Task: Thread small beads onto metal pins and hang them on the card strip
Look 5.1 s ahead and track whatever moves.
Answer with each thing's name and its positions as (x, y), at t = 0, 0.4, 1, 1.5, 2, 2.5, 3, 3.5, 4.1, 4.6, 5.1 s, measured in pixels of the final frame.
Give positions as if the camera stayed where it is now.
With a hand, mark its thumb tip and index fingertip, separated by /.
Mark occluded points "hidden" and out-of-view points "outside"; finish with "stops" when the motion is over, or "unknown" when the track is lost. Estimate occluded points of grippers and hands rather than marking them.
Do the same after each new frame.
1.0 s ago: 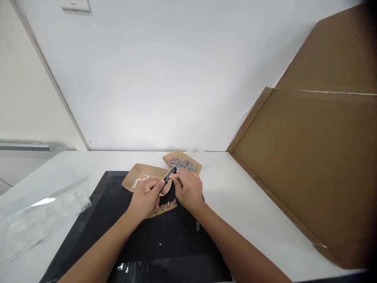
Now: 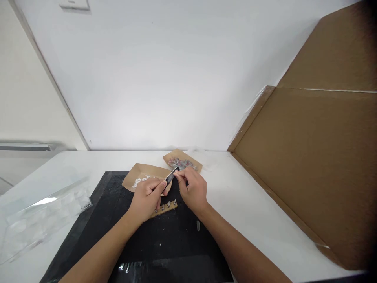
black nail file: (167, 180) (167, 180) (167, 180) (167, 180) (167, 180) (160, 175) (146, 173) (151, 173) (152, 183) (149, 182) (145, 180)
clear nail tip: (174, 173) (173, 174) (174, 172) (170, 179) (173, 175) (173, 175) (172, 177) (171, 181) (171, 182) (172, 182) (169, 185)
left hand: (167, 181)/(165, 196) (167, 180)/(165, 195) (167, 181)/(165, 196) (167, 181)/(165, 195) (168, 180)/(165, 196) (162, 176)/(160, 186) (149, 173)/(150, 172) (150, 175)/(152, 172) (159, 180)/(159, 180) (158, 177)/(159, 176) (162, 181)/(156, 186)
right hand: (176, 174)/(176, 179) (175, 175)/(176, 181) (176, 174)/(175, 179) (173, 177)/(173, 181) (175, 176)/(175, 181) (176, 176)/(176, 180) (175, 179)/(175, 179) (174, 181)/(174, 182) (173, 182)/(174, 183) (174, 182)/(174, 183) (172, 183)/(175, 187)

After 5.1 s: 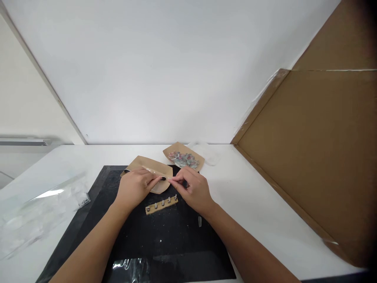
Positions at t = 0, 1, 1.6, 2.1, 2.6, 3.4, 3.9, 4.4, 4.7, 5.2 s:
clear nail tip: (168, 180) (167, 183) (169, 187) (170, 190) (171, 191) (190, 165) (185, 169) (183, 170) (182, 171) (179, 175)
cardboard strip with metal studs: (161, 204) (161, 204) (161, 204) (161, 204) (161, 204) (164, 204) (163, 204) (163, 203) (166, 206) (175, 215)
left hand: (160, 176)/(155, 181) (166, 177)/(168, 177) (171, 183)/(170, 181) (172, 187)/(166, 184) (172, 188)/(166, 185) (176, 211)/(165, 198) (169, 208)/(162, 197) (160, 206)/(163, 198) (163, 208)/(168, 196) (173, 219)/(177, 205)
right hand: (171, 178)/(175, 183) (170, 184)/(175, 186) (167, 190)/(176, 191) (164, 202)/(166, 181) (165, 202)/(171, 192) (183, 167)/(190, 163) (178, 173)/(186, 166) (177, 173)/(184, 168) (176, 174)/(183, 168) (173, 180)/(179, 173)

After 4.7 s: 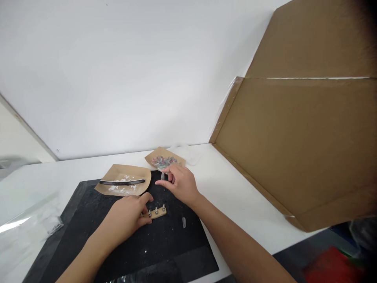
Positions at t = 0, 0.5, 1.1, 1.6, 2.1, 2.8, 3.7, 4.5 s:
clear nail tip: (163, 176) (160, 181) (150, 200) (143, 226) (151, 223) (153, 222) (153, 221) (161, 196)
cardboard strip with metal studs: (150, 215) (160, 222) stops
left hand: (148, 217)/(152, 204) (158, 227)/(161, 211) (127, 177)/(130, 188) (136, 182)/(134, 191) (140, 184)/(137, 193) (147, 193)/(143, 202) (148, 193)/(143, 201) (147, 188)/(146, 195)
right hand: (157, 180)/(164, 173) (154, 187)/(160, 178) (142, 212)/(152, 196) (141, 244)/(143, 221) (147, 241)/(155, 218) (149, 240)/(156, 218) (149, 238)/(155, 216) (176, 167)/(175, 172)

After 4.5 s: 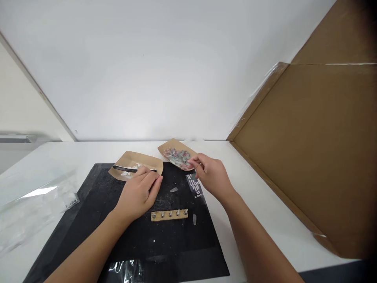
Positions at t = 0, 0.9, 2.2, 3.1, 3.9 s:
left hand: (160, 179)/(159, 186) (161, 187)/(169, 180) stops
right hand: (192, 161)/(190, 166) (193, 178)/(193, 175) (191, 177)/(192, 176) (207, 162)/(202, 169) (196, 190)/(196, 185)

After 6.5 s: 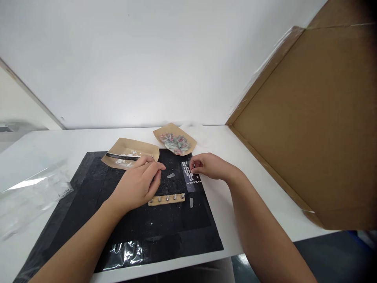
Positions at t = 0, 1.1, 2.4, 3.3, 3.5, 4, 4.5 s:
left hand: (159, 174)/(165, 169) (160, 175)/(164, 170) (160, 175)/(165, 171) (171, 200)/(171, 199) (173, 201)/(173, 197) (179, 202)/(181, 192) (178, 198)/(179, 197)

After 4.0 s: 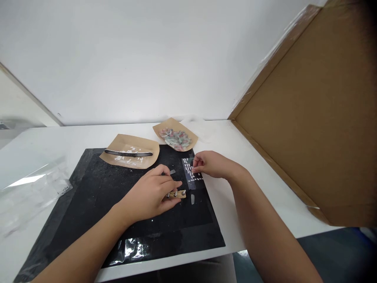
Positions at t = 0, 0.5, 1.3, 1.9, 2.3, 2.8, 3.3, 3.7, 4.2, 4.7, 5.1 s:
small metal pin: hidden hidden hidden hidden hidden (167, 164) (167, 166) (168, 164) (168, 166) (169, 170) (169, 177)
left hand: (179, 199)/(182, 188) (178, 195)/(180, 194) (180, 193)/(175, 195) (178, 195)/(174, 199) (177, 195)/(177, 198) (165, 165)/(167, 164) (166, 164)/(168, 170) (168, 165)/(169, 167) (167, 166)/(169, 170) (163, 170)/(164, 173) (160, 172)/(163, 176)
right hand: (193, 171)/(196, 169) (193, 171)/(196, 168) (192, 171)/(195, 166) (192, 171)/(195, 165) (192, 171)/(194, 164) (178, 169)/(179, 160) (168, 168)/(170, 174) (171, 163)/(172, 176) (172, 163)/(173, 179) (170, 171)/(169, 182) (168, 178)/(166, 182)

